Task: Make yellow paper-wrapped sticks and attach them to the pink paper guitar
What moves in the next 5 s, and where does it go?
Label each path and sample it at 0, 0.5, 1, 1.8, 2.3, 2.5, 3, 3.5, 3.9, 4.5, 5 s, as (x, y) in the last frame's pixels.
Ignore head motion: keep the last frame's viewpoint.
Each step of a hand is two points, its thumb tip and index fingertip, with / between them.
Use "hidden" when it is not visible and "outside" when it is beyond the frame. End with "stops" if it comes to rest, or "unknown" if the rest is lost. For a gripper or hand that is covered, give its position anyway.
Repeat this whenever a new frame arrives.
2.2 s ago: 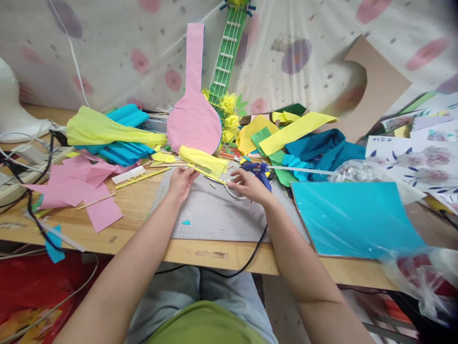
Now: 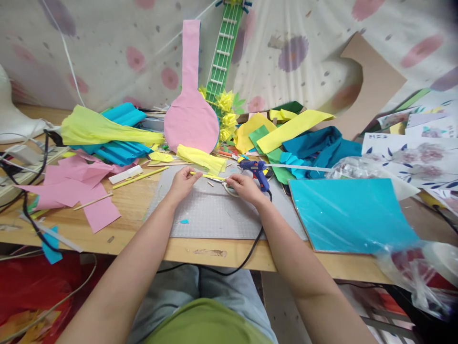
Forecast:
white-handled scissors: (228, 189) (228, 189) (228, 189) (228, 189) (228, 189) (228, 189) (228, 189) (228, 184) (237, 190) (214, 191) (214, 191)
left hand: (203, 174)/(194, 177) (208, 173)/(204, 177) (206, 171)/(202, 178) (206, 175)/(204, 174) (201, 167)/(203, 168) (202, 169)/(196, 167) (193, 164)/(189, 165) (202, 175)/(202, 174) (198, 169)/(199, 173) (199, 177)/(196, 182) (201, 179)/(202, 178)
right hand: (228, 180)/(228, 187) (224, 180)/(224, 188) (224, 181)/(225, 190) (223, 180)/(224, 191) (223, 179)/(221, 187) (222, 179)/(220, 189) (217, 182)/(217, 189) (235, 189)/(234, 182) (236, 192)/(232, 191) (207, 199)/(215, 189) (206, 197)/(213, 191)

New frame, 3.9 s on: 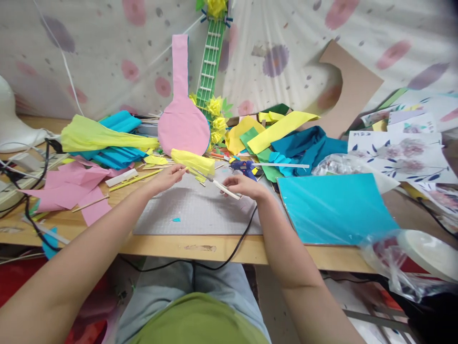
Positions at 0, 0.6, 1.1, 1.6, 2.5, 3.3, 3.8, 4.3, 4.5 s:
yellow paper-wrapped stick: (194, 174) (190, 178) (190, 177) (192, 175) (192, 177) (156, 180) (128, 183) stops
white-handled scissors: (223, 188) (203, 190) (203, 190) (203, 187) (211, 179) (216, 180) (215, 180) (219, 178) (220, 177)
left hand: (189, 170)/(190, 174) (189, 177)/(186, 182) (190, 179)/(192, 178) (192, 175)/(193, 178) (192, 171)/(195, 176) (184, 178)/(184, 181) (171, 175)/(175, 172) (165, 163)/(160, 168) (182, 161)/(179, 167)
right hand: (225, 191)/(221, 190) (197, 198)/(206, 189) (197, 196)/(204, 190) (199, 189)/(204, 189) (206, 182)/(211, 184) (212, 180)/(218, 181) (211, 181)/(218, 181) (216, 180)/(224, 182) (219, 180)/(227, 180)

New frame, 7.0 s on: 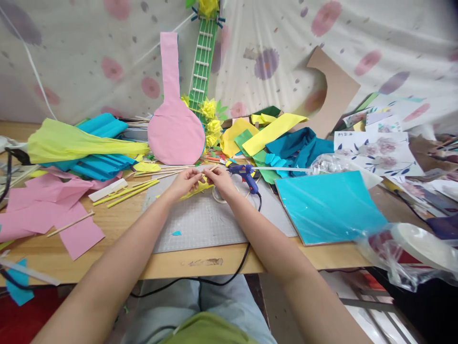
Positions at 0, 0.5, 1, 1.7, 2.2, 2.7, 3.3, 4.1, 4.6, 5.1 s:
yellow crepe paper piece: (198, 186) (193, 182) (191, 181) (199, 183) (192, 189) (187, 193) (190, 194) (187, 176) (184, 171) (184, 173)
bare wooden stick: hidden (221, 175) (213, 173) (217, 171) (219, 170) hidden hidden (183, 206) (190, 203) (194, 175)
left hand: (201, 173)/(200, 176) (182, 187)/(181, 181) (177, 174)/(181, 174) (191, 182)/(196, 176) (184, 187)/(186, 178) (168, 174)/(167, 172) (188, 177)/(187, 177) (172, 180)/(176, 170) (185, 188)/(192, 186) (178, 182)/(179, 177)
right hand: (205, 169)/(204, 172) (215, 173)/(215, 175) (201, 178)/(204, 183) (200, 184)/(202, 183) (214, 173)/(212, 172) (212, 180)/(213, 161) (203, 179)/(207, 168) (199, 190)/(202, 193) (207, 187)/(208, 190) unknown

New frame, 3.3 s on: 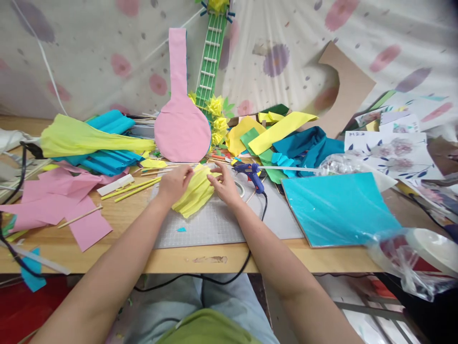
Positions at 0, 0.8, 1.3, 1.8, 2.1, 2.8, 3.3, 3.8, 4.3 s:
yellow crepe paper piece: (195, 191) (192, 173) (189, 168) (189, 170) (197, 167) stops
blue hot glue gun: (250, 172) (250, 172) (250, 172) (250, 172) (250, 172) (254, 161) (211, 186) stops
bare wooden stick: hidden (187, 203) (194, 200) (199, 172) (189, 174) (172, 174) (175, 177) (178, 179) (180, 179)
left hand: (193, 174)/(192, 174) (177, 177)/(181, 167) (190, 185)/(197, 183) (183, 178)/(184, 174) (188, 170)/(188, 173) (173, 168)/(174, 171) (177, 169)/(176, 173) (180, 170)/(178, 174) (183, 172)/(181, 176)
right hand: (208, 176)/(213, 165) (203, 188)/(206, 190) (212, 184)/(213, 188) unknown

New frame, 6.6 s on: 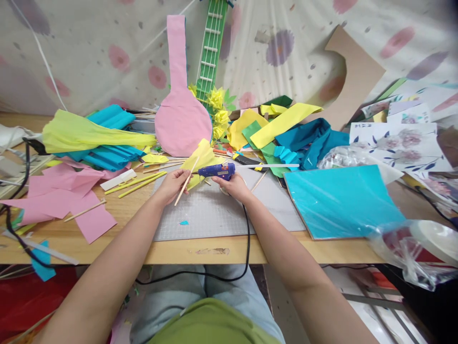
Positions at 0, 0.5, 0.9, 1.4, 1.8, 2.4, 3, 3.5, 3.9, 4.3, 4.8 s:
yellow crepe paper piece: (200, 160) (200, 160) (200, 160) (200, 160) (200, 160) (200, 160) (200, 160) (200, 160) (198, 163) (187, 162) (185, 164)
blue hot glue gun: (219, 171) (224, 168) (226, 166) (229, 165) (236, 163) (249, 164) stops
bare wooden stick: (187, 181) (186, 186) (186, 187) (187, 186) (188, 185) (179, 172) (189, 171) (196, 175) (210, 166) (217, 163) (213, 157)
left hand: (193, 170)/(192, 177) (196, 173)/(193, 179) (197, 174)/(193, 180) (197, 175)/(193, 181) (195, 175)/(192, 181) (181, 163)/(181, 168) (187, 164)/(189, 167) (194, 168)/(196, 171) (189, 168)/(193, 168) (186, 183)/(187, 176) (182, 180)/(182, 175)
right hand: (212, 177)/(216, 179) (217, 173)/(222, 180) (218, 171)/(224, 179) (221, 169)/(225, 175) (230, 167)/(234, 170) (242, 168)/(254, 167) (210, 175)/(213, 181) (201, 183)/(202, 189) (214, 177)/(215, 181) (218, 173)/(219, 177) (212, 167)/(213, 171)

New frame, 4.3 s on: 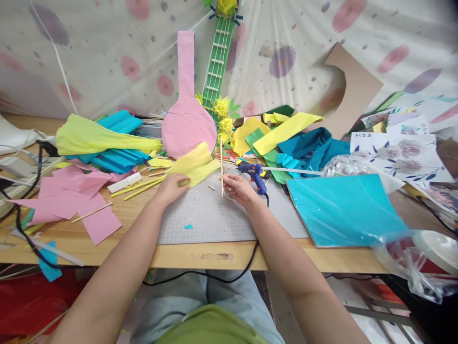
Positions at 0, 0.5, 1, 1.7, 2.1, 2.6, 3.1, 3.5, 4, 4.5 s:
yellow crepe paper piece: (193, 166) (191, 168) (186, 179) (182, 178) stops
bare wooden stick: (222, 168) (219, 162) (200, 166) (181, 179) (179, 187) (178, 197) (177, 198) (175, 199) (182, 197) (187, 196)
left hand: (191, 187)/(192, 180) (187, 184)/(187, 179) (178, 199)/(172, 200) (175, 205)/(173, 172) (166, 205)/(167, 178) (166, 207)/(168, 179) (166, 209)/(168, 179) (164, 199)/(167, 178) (177, 201)/(175, 198) (176, 200)/(172, 201)
right hand: (223, 178)/(224, 182) (217, 172)/(218, 176) (209, 183)/(210, 186) (195, 184)/(195, 186) (200, 187)/(198, 190) (196, 190)/(198, 193) (196, 192)/(199, 194) (195, 193)/(197, 195) (196, 194)/(197, 195) (204, 187)/(203, 191)

